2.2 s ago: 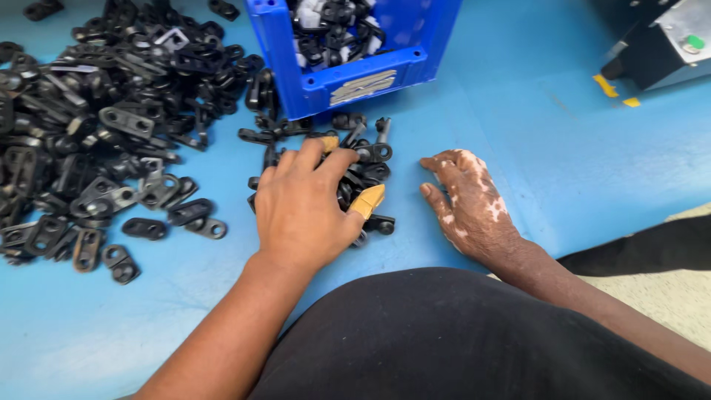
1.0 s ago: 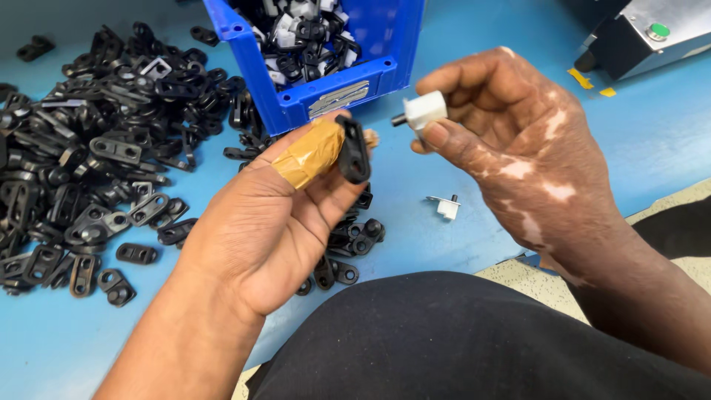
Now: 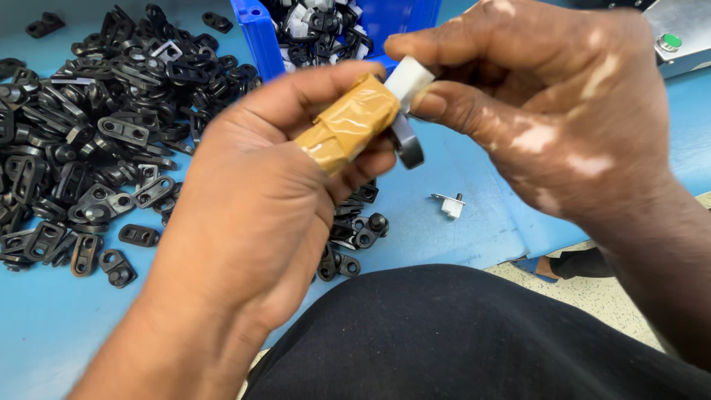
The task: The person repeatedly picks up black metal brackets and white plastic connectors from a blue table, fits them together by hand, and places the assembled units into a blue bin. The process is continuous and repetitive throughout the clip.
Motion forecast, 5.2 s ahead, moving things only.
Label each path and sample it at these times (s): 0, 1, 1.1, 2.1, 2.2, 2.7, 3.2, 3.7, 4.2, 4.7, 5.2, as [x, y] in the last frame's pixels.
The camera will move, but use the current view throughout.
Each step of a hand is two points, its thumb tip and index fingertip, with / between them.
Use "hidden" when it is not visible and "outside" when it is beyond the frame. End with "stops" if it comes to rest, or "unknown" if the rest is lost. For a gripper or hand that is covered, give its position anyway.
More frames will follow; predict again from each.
white plastic connector: [408, 81] [457, 86] [454, 89] [518, 70] [511, 60] [482, 95] [470, 113] [479, 125] hidden hidden hidden
black oval bracket: [405, 142] [436, 149] [432, 149] [444, 64] [445, 54] [449, 69] [452, 83] [461, 95] hidden hidden hidden
white plastic connector: [451, 207] [451, 207] [451, 207] [451, 207] [451, 207] [451, 207] [451, 207] [451, 207] [451, 207] [451, 207] [459, 172]
left hand: [367, 138]/[381, 85] [410, 136]/[409, 81] [418, 102]/[399, 57] [433, 58]/[424, 23] [402, 107]/[403, 15] [421, 94]/[412, 54] [408, 101]/[410, 51] [409, 141]/[388, 72] [378, 217]/[381, 197] [375, 170]/[383, 141] [367, 189]/[387, 156]
right hand: [415, 104]/[412, 57] [460, 138]/[478, 69] [467, 138]/[484, 80] [460, 77]/[484, 45] [454, 74]/[482, 49] [471, 129]/[502, 66] [443, 166]/[499, 79] [419, 170]/[481, 86] [446, 181]/[448, 145] [444, 173]/[432, 164] [450, 227]/[435, 222]

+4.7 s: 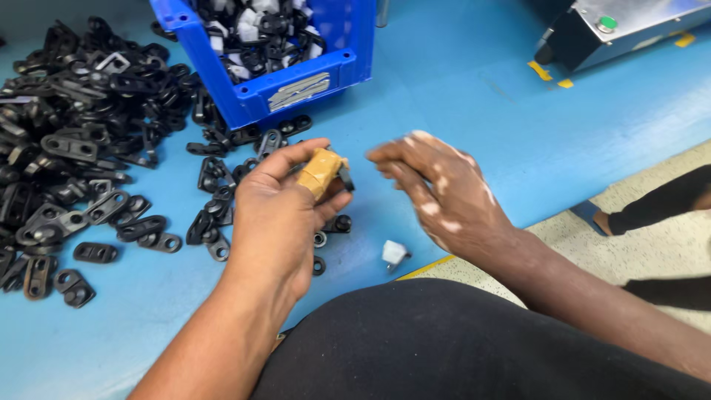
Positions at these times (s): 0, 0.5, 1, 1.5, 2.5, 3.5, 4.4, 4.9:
white plastic connector: [393, 253] [392, 203] [390, 107] [337, 97] [306, 42] [369, 27] [359, 170] hidden
black oval bracket: [344, 178] [343, 184] [366, 132] [311, 79] [293, 88] [327, 12] [343, 165] hidden
white plastic connector: [386, 172] [386, 172] [386, 172] [386, 172] [386, 172] [386, 172] [398, 168] [402, 167]
left hand: [321, 174]/[327, 144] [314, 194]/[332, 159] [319, 126]/[352, 126] [284, 98]/[328, 88] [261, 1]/outside [290, 63]/[264, 14] [327, 156]/[317, 123] [332, 201]/[341, 181]
right hand: [393, 171]/[383, 163] [407, 224]/[392, 220] [397, 134]/[397, 87] [370, 100]/[364, 70] [316, 85]/[344, 8] [351, 67]/[359, 33] [352, 218]/[357, 151] [401, 176]/[392, 151]

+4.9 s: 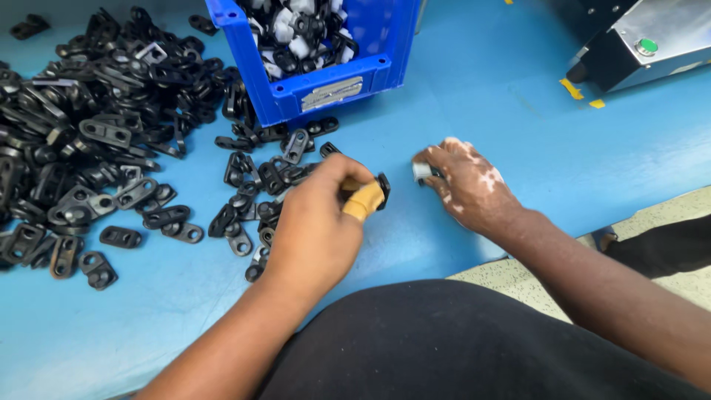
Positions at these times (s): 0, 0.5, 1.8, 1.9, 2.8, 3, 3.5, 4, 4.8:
white plastic connector: [422, 171] [391, 111] [365, 76] [374, 80] hidden hidden [390, 47] [397, 172] hidden
black oval bracket: [382, 191] [375, 147] [358, 127] [362, 147] hidden hidden hidden [381, 164] hidden
white plastic connector: hidden hidden hidden hidden hidden hidden [399, 204] [402, 168] [405, 138]
left hand: [354, 199]/[364, 180] [345, 138]/[363, 134] [322, 123]/[313, 80] [350, 106]/[346, 62] [336, 8]/outside [311, 31]/outside [368, 24]/outside [318, 150]/[321, 126] [334, 137]/[344, 123]
right hand: [420, 179]/[413, 155] [402, 146]/[394, 101] [357, 113]/[390, 54] [353, 112]/[384, 38] [433, 97]/[447, 63] [426, 105]/[437, 69] [345, 61]/[381, 10] [399, 209]/[386, 167] [401, 163]/[409, 129]

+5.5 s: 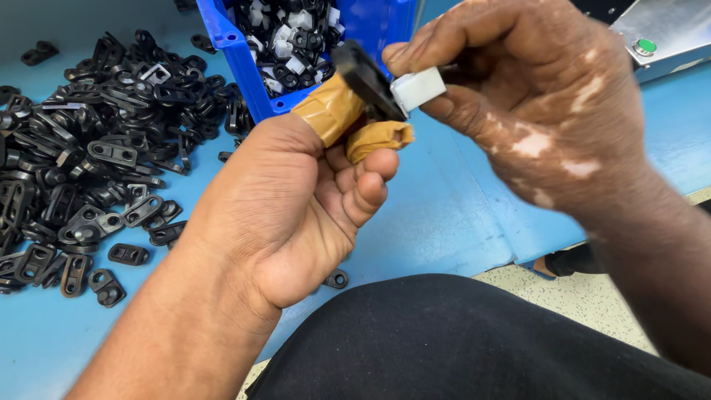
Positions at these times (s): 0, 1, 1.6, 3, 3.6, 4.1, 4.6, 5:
white plastic connector: [418, 89] [424, 25] hidden [434, 5] [362, 51] [392, 41] [384, 71] [402, 116]
black oval bracket: [368, 81] [394, 96] hidden [360, 30] [363, 35] [365, 39] [370, 65] [392, 121]
left hand: [339, 108]/[380, 107] [406, 22]/outside [290, 63]/[286, 33] [328, 19]/outside [313, 85]/[292, 21] [310, 83]/[314, 25] [348, 91]/[340, 23] [341, 181]/[338, 163]
right hand: [415, 96]/[421, 48] [427, 63]/outside [430, 27]/[466, 16] [397, 43]/outside [348, 70]/[380, 19] [371, 91]/[398, 44] [367, 106]/[400, 48] [425, 156]/[420, 129]

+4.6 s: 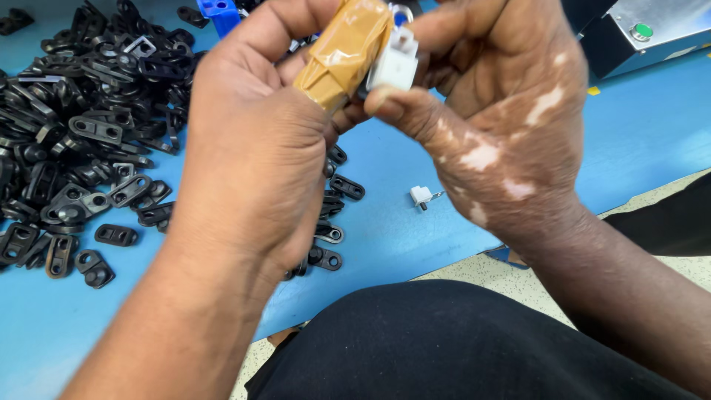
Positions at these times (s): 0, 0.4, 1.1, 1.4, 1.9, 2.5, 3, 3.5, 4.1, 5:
white plastic connector: [394, 63] [404, 110] hidden hidden hidden hidden hidden hidden hidden hidden
black oval bracket: [378, 56] [394, 116] hidden hidden hidden hidden hidden hidden hidden hidden
white plastic connector: [421, 196] [421, 196] [432, 186] [423, 77] hidden hidden hidden hidden hidden [334, 89]
black oval bracket: hidden hidden [369, 150] [396, 125] [326, 72] hidden hidden hidden hidden [322, 95]
left hand: [353, 83]/[346, 9] [339, 175]/[336, 157] [342, 172]/[347, 143] [339, 99]/[355, 114] [309, 73]/[336, 66] [359, 16]/outside [301, 90]/[292, 64] unknown
right hand: [374, 100]/[412, 38] [427, 152]/[423, 124] [421, 201]/[418, 182] [413, 115]/[414, 78] [368, 54]/[369, 15] [386, 82]/outside [392, 18]/outside [392, 46]/[407, 13] [369, 100]/[408, 48] [382, 55]/[390, 7]

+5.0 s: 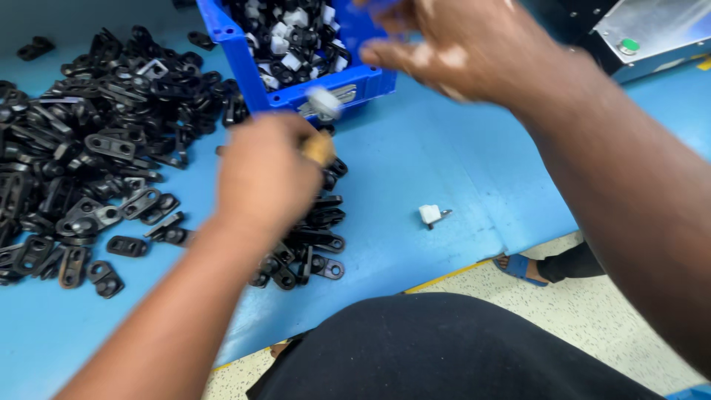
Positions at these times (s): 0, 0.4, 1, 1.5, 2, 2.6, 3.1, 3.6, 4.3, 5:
white plastic connector: [324, 102] [394, 229] [394, 229] [394, 229] [394, 229] [394, 229] [394, 229] [394, 229] [394, 229] [426, 223]
black oval bracket: [315, 108] [390, 222] [390, 222] [390, 222] [390, 222] [390, 222] [390, 222] [390, 222] [390, 222] [410, 225]
white plastic connector: [430, 213] [430, 213] [422, 100] [396, 114] [380, 102] [355, 94] [425, 31] [426, 72] [386, 85] hidden
black oval bracket: hidden [341, 157] [399, 154] [355, 122] [409, 142] [347, 145] [373, 61] [372, 64] [370, 67] hidden
left hand: [319, 146]/[306, 133] [317, 165]/[328, 145] [361, 142]/[383, 133] [333, 142]/[363, 142] [364, 150]/[356, 96] [330, 61]/[349, 16] [325, 91]/[320, 47] [338, 52]/outside [353, 36]/outside [329, 200]/[330, 181]
right hand: [373, 68]/[380, 24] [424, 233]/[407, 181] [413, 131]/[430, 91] [413, 131]/[406, 93] [388, 110]/[372, 83] [367, 132]/[390, 79] [388, 72]/[391, 29] [387, 80]/[398, 57] [357, 127]/[410, 72] [410, 243]/[401, 223]

